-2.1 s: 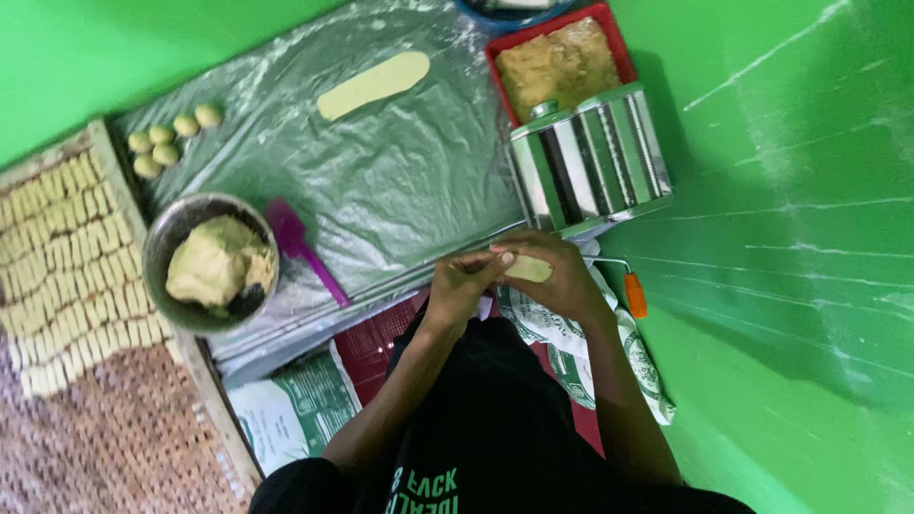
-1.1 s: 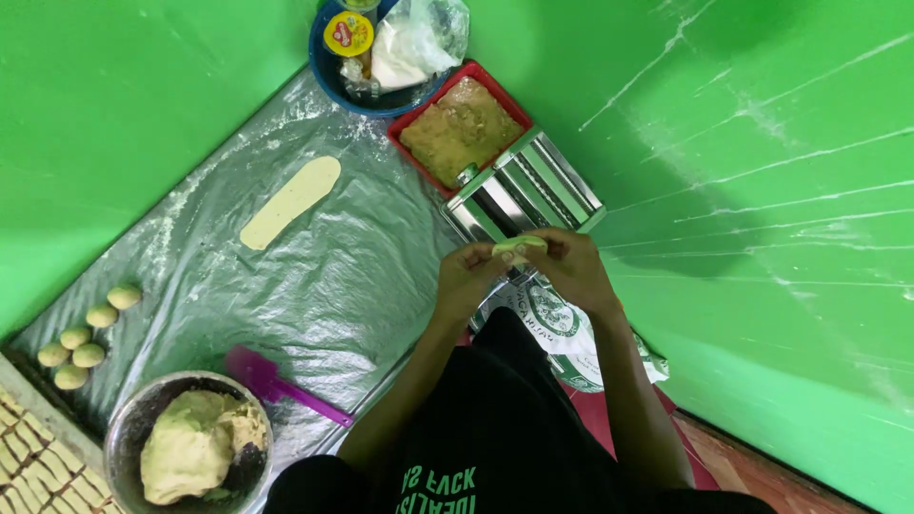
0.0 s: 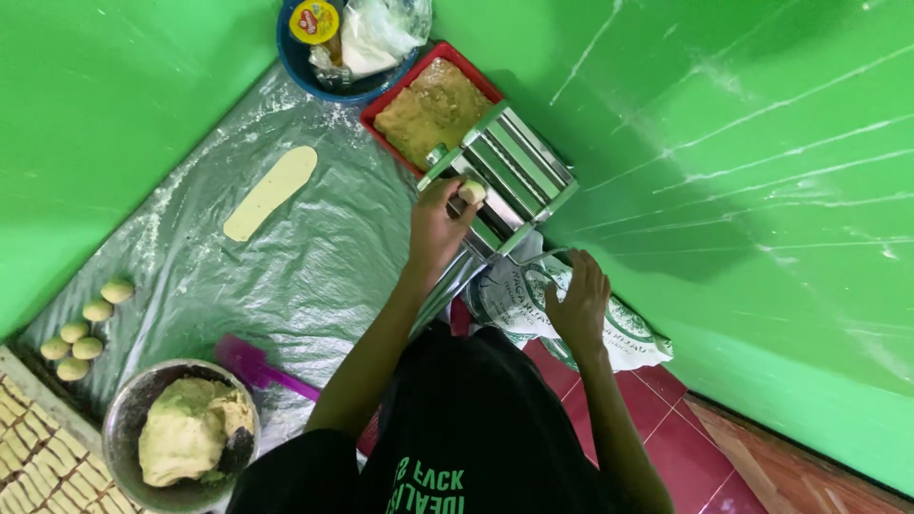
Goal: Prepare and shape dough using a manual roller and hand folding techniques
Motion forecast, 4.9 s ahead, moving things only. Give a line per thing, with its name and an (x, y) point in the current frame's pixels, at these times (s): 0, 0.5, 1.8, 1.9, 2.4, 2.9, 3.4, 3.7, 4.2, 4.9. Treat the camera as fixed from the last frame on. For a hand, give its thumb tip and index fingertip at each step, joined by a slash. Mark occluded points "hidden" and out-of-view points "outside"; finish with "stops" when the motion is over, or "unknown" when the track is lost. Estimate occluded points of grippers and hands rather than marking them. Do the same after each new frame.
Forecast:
pale dough piece: (473, 191) (482, 185) (461, 192) (459, 191) (459, 189) (459, 189) (459, 189) (459, 189) (443, 189) (430, 203)
pasta roller crank with orange handle: (574, 271) (542, 297) (572, 271) (570, 268) (570, 262) (560, 257) (498, 312) (512, 333) (574, 262) (541, 254)
left hand: (482, 204)/(467, 181) (500, 202)/(483, 176) (449, 191)/(453, 180) (447, 190)/(452, 180) (406, 196)/(430, 222) (439, 207)/(443, 209) (443, 205)/(439, 212) (451, 216)/(439, 213) (439, 218)/(426, 209) (424, 220)/(427, 210)
right hand: (554, 287)/(569, 253) (517, 303)/(528, 294) (560, 263)/(560, 257) (560, 261)/(561, 256) (562, 258)/(564, 252) (559, 262)/(564, 262) (487, 307)/(502, 327) (495, 333)/(515, 348) (560, 262)/(576, 271) (535, 252)/(540, 260)

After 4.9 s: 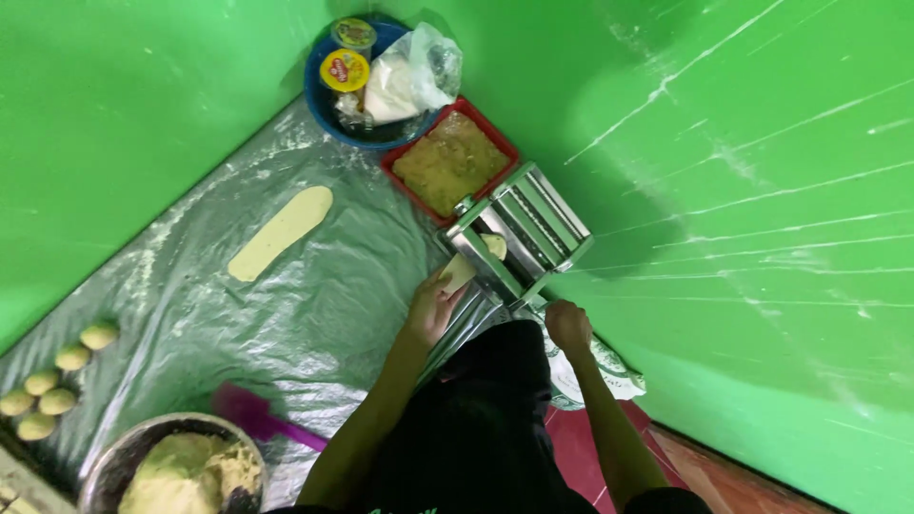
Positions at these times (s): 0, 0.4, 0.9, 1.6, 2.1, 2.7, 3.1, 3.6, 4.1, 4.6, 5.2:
pale dough piece: (464, 266) (465, 267) (474, 280) (482, 301) (471, 307) (455, 316) (453, 323) (433, 376) (466, 352) (516, 332) (503, 349)
pasta roller crank with orange handle: (557, 311) (527, 377) (640, 325) (558, 347) (625, 389) (631, 352) stops
left hand: (449, 276)/(450, 266) (454, 278)/(455, 269) (449, 292)/(449, 285) (454, 309)/(454, 299) (442, 318)/(439, 307) (408, 338)/(413, 330) (415, 339)/(421, 333) (391, 374)/(400, 370) (388, 351)/(393, 344) (433, 340)/(445, 330) (451, 344)/(465, 330)
right hand: (549, 308)/(553, 315) (512, 377)/(524, 393) (605, 326)/(617, 332) (526, 347)/(535, 350) (585, 375)/(590, 376) (595, 334)/(643, 308) (501, 352)/(483, 359) (469, 327)/(464, 343) (504, 324)/(499, 320) (571, 291)/(557, 297) (530, 315)/(513, 323)

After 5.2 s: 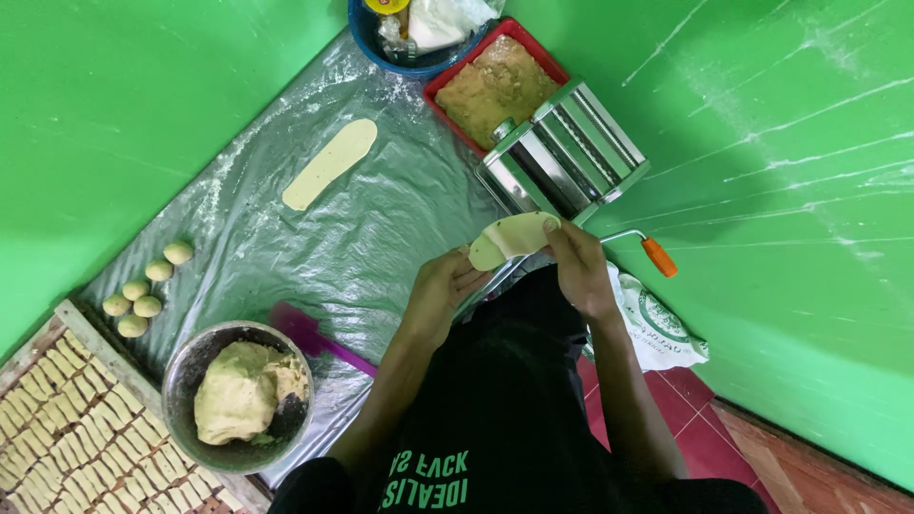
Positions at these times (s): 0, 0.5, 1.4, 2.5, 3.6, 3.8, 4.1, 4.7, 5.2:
pale dough piece: (511, 237) (509, 245) (514, 257) (512, 301) (509, 265) (508, 264) (506, 269) (505, 265) (496, 260)
left hand: (466, 249)/(483, 242) (456, 235)/(491, 244) (488, 262)/(506, 236) (479, 286)/(519, 277) (500, 273)/(505, 246) (497, 275)/(505, 250) (494, 275)/(505, 253) (494, 272)/(505, 255) (486, 254)/(495, 248)
right hand: (549, 223)/(531, 233) (540, 242)/(524, 257) (511, 313)/(513, 276) (559, 273)/(559, 272) (517, 276)/(515, 254) (511, 272)/(514, 258) (512, 268)/(526, 250) (520, 265)/(528, 261) (520, 263)/(529, 246)

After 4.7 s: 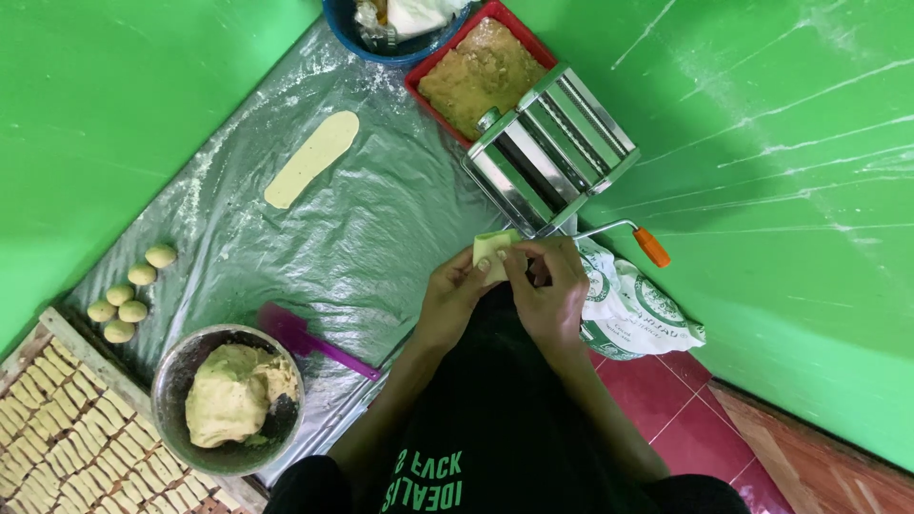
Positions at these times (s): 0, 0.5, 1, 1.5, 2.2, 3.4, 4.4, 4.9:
left hand: (486, 260)/(497, 242) (477, 242)/(486, 235) (508, 280)/(501, 241) (495, 261)/(494, 244) (489, 255)/(485, 219) (489, 251)/(494, 232) (500, 258)/(499, 246) (493, 247)/(494, 239)
right hand: (511, 251)/(519, 248) (511, 249)/(520, 231) (504, 248)/(505, 234) (499, 241)/(500, 236) (501, 260)/(511, 251) (504, 248)/(514, 213) (505, 248)/(505, 231) (494, 258)/(497, 231)

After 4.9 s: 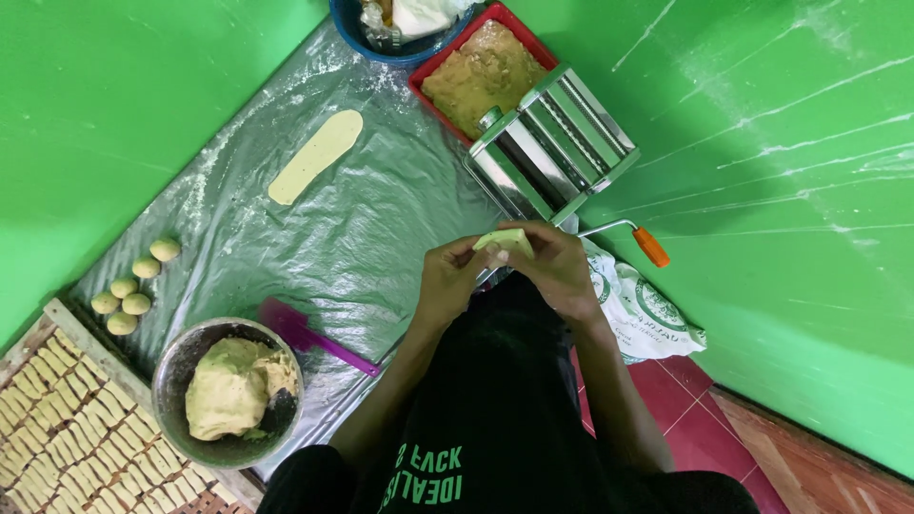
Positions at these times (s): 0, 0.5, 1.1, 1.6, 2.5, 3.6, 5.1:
pale dough piece: (504, 244) (505, 241) (508, 238) (502, 240) (504, 254) (507, 244) (523, 215)
left hand: (496, 247)/(498, 239) (508, 254)/(496, 237) (499, 241)/(500, 236) (504, 248)/(497, 240) (499, 250)/(497, 239) (507, 258)/(491, 227) (513, 231)/(506, 222)
right hand: (497, 257)/(501, 230) (505, 248)/(506, 226) (512, 239)/(514, 226) (509, 245)/(510, 231) (514, 245)/(508, 234) (512, 250)/(515, 230) (527, 209)/(536, 213)

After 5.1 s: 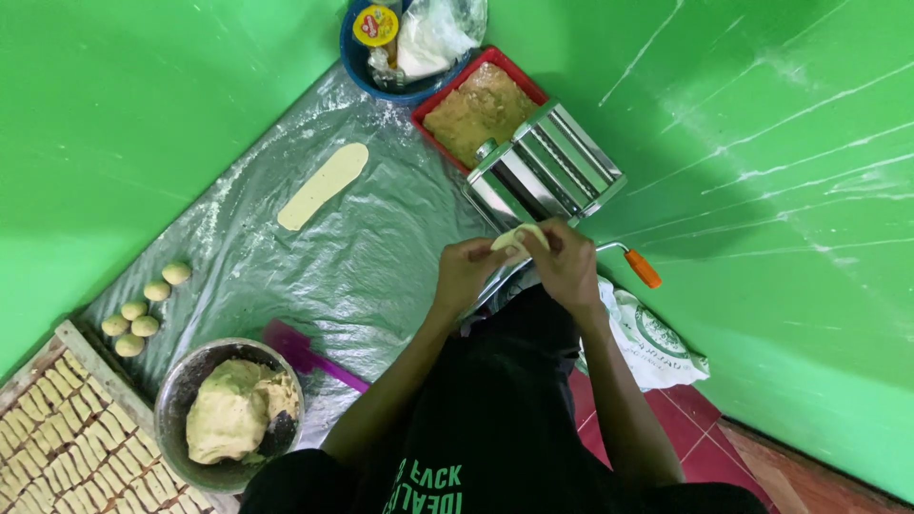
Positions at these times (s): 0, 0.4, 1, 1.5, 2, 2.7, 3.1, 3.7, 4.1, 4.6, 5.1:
pale dough piece: (520, 240) (523, 177) (525, 186) (539, 186) (549, 181) (491, 189) (491, 189) (491, 189) (491, 183) (481, 186) (464, 196)
pasta roller crank with orange handle: (641, 268) (641, 268) (661, 255) (626, 274) (591, 309) (613, 282) (617, 226) (606, 223) (578, 242) (527, 288) (558, 288)
left hand: (509, 255)/(502, 247) (523, 216)/(511, 167) (539, 203)/(529, 163) (554, 197)/(551, 169) (560, 191)/(563, 173) (478, 219)/(492, 207) (473, 212)/(487, 208) (479, 194)/(488, 191) (477, 202)/(487, 198) (471, 204)/(483, 199) (460, 206)/(463, 202)
right hand: (521, 234)/(531, 238) (515, 181)/(534, 184) (611, 250)/(624, 234) (597, 275)/(612, 249) (559, 313)/(571, 314) (588, 290)/(593, 304) (594, 239)/(611, 253) (589, 225)/(600, 247) (568, 237)/(582, 259) (513, 286)/(531, 307) (542, 293)/(559, 310)

